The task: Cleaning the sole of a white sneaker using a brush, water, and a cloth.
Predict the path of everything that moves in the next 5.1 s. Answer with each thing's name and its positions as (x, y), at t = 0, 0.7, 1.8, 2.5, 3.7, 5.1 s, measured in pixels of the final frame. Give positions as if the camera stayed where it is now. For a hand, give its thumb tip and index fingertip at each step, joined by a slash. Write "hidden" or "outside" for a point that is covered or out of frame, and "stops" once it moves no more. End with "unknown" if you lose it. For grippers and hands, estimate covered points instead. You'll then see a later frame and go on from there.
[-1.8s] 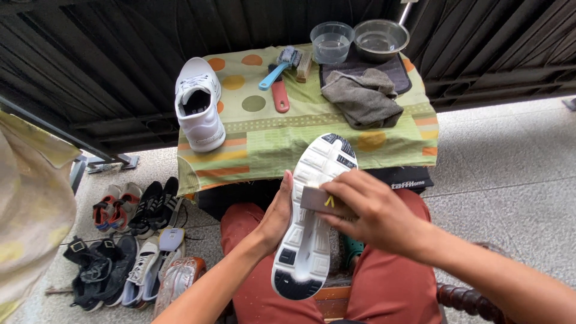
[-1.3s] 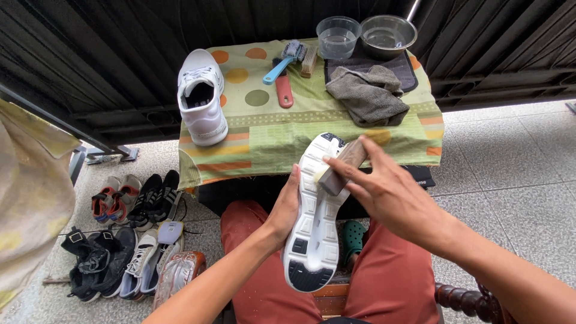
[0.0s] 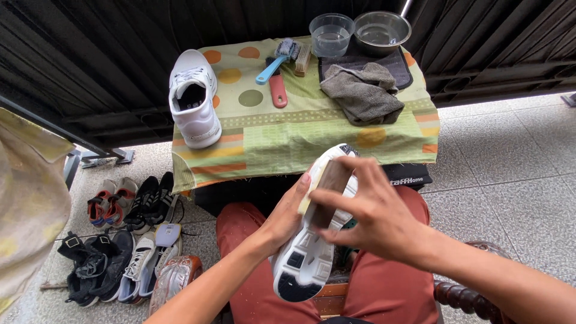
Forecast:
white sneaker: (313, 223) (318, 228) (312, 220) (310, 184) (319, 268) (317, 240)
wooden block scrub brush: (328, 193) (347, 158) (322, 193) (345, 114) (330, 216) (331, 216)
left hand: (306, 174)/(326, 167) (308, 177)/(330, 170) (301, 172)/(325, 174) (294, 125)/(323, 122) (331, 204)/(350, 205) (310, 191)/(328, 171)
right hand: (323, 214)/(321, 183) (330, 202)/(328, 167) (321, 230)/(314, 190) (322, 162)/(327, 113) (326, 245)/(321, 204) (327, 243)/(326, 203)

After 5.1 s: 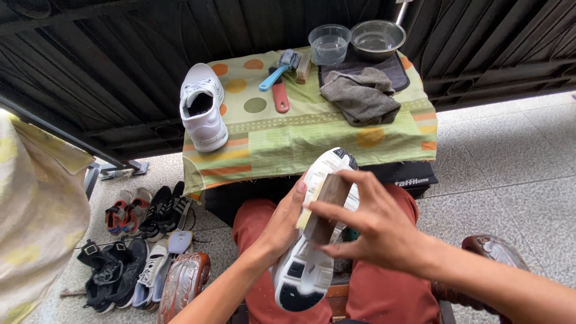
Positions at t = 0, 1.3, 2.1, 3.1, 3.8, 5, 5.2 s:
white sneaker: (313, 230) (315, 229) (313, 224) (317, 225) (308, 220) (307, 222) (303, 218)
wooden block scrub brush: (326, 208) (355, 159) (344, 168) (360, 149) (344, 173) (367, 146) (363, 148)
left hand: (305, 183)/(323, 167) (309, 185)/(321, 164) (297, 179)/(315, 164) (312, 183)/(323, 160) (296, 176)/(312, 156) (292, 175)/(313, 156) (286, 170)/(306, 152)
right hand: (323, 234)/(320, 194) (335, 197)/(340, 154) (329, 205)/(332, 168) (348, 169)/(352, 134) (337, 204)/(337, 162) (349, 177)/(356, 141) (345, 184)/(351, 145)

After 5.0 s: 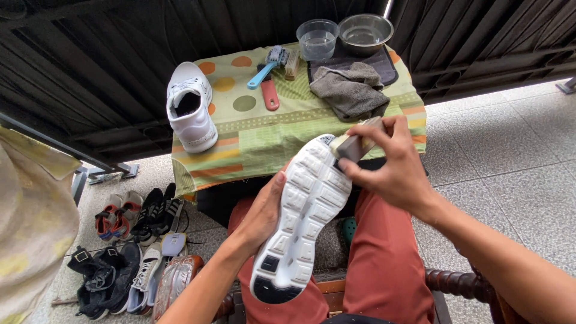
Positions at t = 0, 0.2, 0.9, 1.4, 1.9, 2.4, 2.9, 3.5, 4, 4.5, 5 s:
white sneaker: (301, 219) (297, 215) (290, 208) (299, 215) (298, 216) (292, 212) (292, 216) (293, 205) (295, 214) (295, 212) (289, 187)
wooden block scrub brush: (358, 140) (355, 143) (340, 168) (353, 145) (336, 168) (346, 156) (351, 147) (318, 202) (321, 195) (327, 171) (330, 163)
left hand: (283, 172)/(304, 153) (277, 168)/(297, 149) (269, 161)/(295, 145) (286, 166)/(305, 146) (286, 169)/(304, 151) (272, 167)/(295, 146) (278, 167)/(303, 148) (261, 159)/(297, 166) (273, 163)/(305, 170) (279, 163)/(310, 174) (277, 161)/(304, 170)
right hand: (342, 173)/(347, 136) (338, 179)/(342, 140) (328, 202)/(332, 164) (335, 183)/(339, 144) (328, 198)/(329, 157) (336, 182)/(340, 142) (338, 170)/(345, 132) (311, 236)/(308, 196) (316, 223)/(317, 185) (321, 206)/(321, 159) (323, 200)/(335, 144)

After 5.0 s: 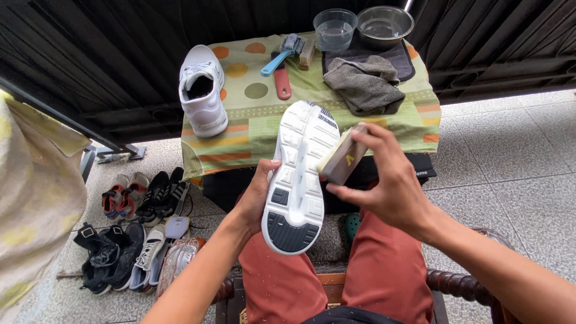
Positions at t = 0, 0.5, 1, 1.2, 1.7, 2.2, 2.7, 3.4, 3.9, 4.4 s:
white sneaker: (299, 177) (305, 183) (313, 180) (316, 179) (315, 183) (320, 190) (319, 188) (318, 187) (319, 191) (322, 193)
wooden block scrub brush: (343, 156) (326, 181) (329, 187) (348, 151) (332, 171) (325, 190) (333, 179) (339, 166) (328, 190) (333, 187)
left hand: (289, 150)/(315, 162) (292, 165)/(299, 152) (306, 163)/(316, 133) (309, 158)/(320, 131) (312, 164)/(318, 134) (324, 162)/(327, 140) (318, 157)/(322, 135) (319, 158)/(324, 136) (314, 164)/(323, 142) (318, 166)/(324, 143)
right hand: (332, 192)/(349, 137) (326, 215)/(322, 167) (330, 212)/(329, 165) (334, 186)/(341, 142) (326, 208)/(329, 161) (322, 219)/(321, 172) (327, 209)/(330, 166) (328, 207)/(327, 163) (328, 223)/(322, 180) (331, 216)/(328, 172)

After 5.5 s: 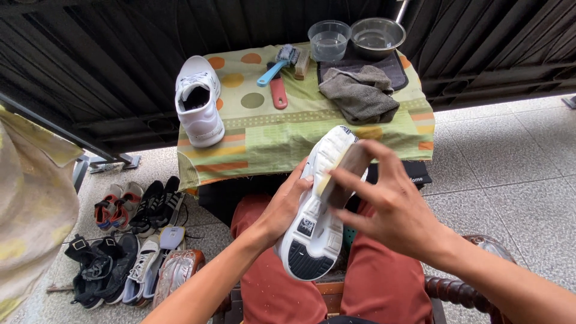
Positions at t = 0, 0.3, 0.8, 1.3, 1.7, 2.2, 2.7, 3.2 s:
white sneaker: (320, 203) (320, 203) (322, 202) (315, 193) (308, 186) stops
wooden block scrub brush: (345, 176) (331, 200) (348, 168) (349, 167) (333, 201) (347, 171) (339, 181) (333, 219)
left hand: (312, 176)/(322, 152) (314, 177)/(322, 152) (316, 175)/(324, 152) (305, 168)/(316, 146) (294, 158)/(313, 146) (299, 165)/(311, 145) stops
right hand: (335, 214)/(332, 173) (332, 226)/(327, 184) (335, 213)/(333, 168) (339, 216)/(332, 175) (336, 234)/(324, 190) (340, 215)/(331, 172) (339, 227)/(326, 183) (341, 251)/(319, 205)

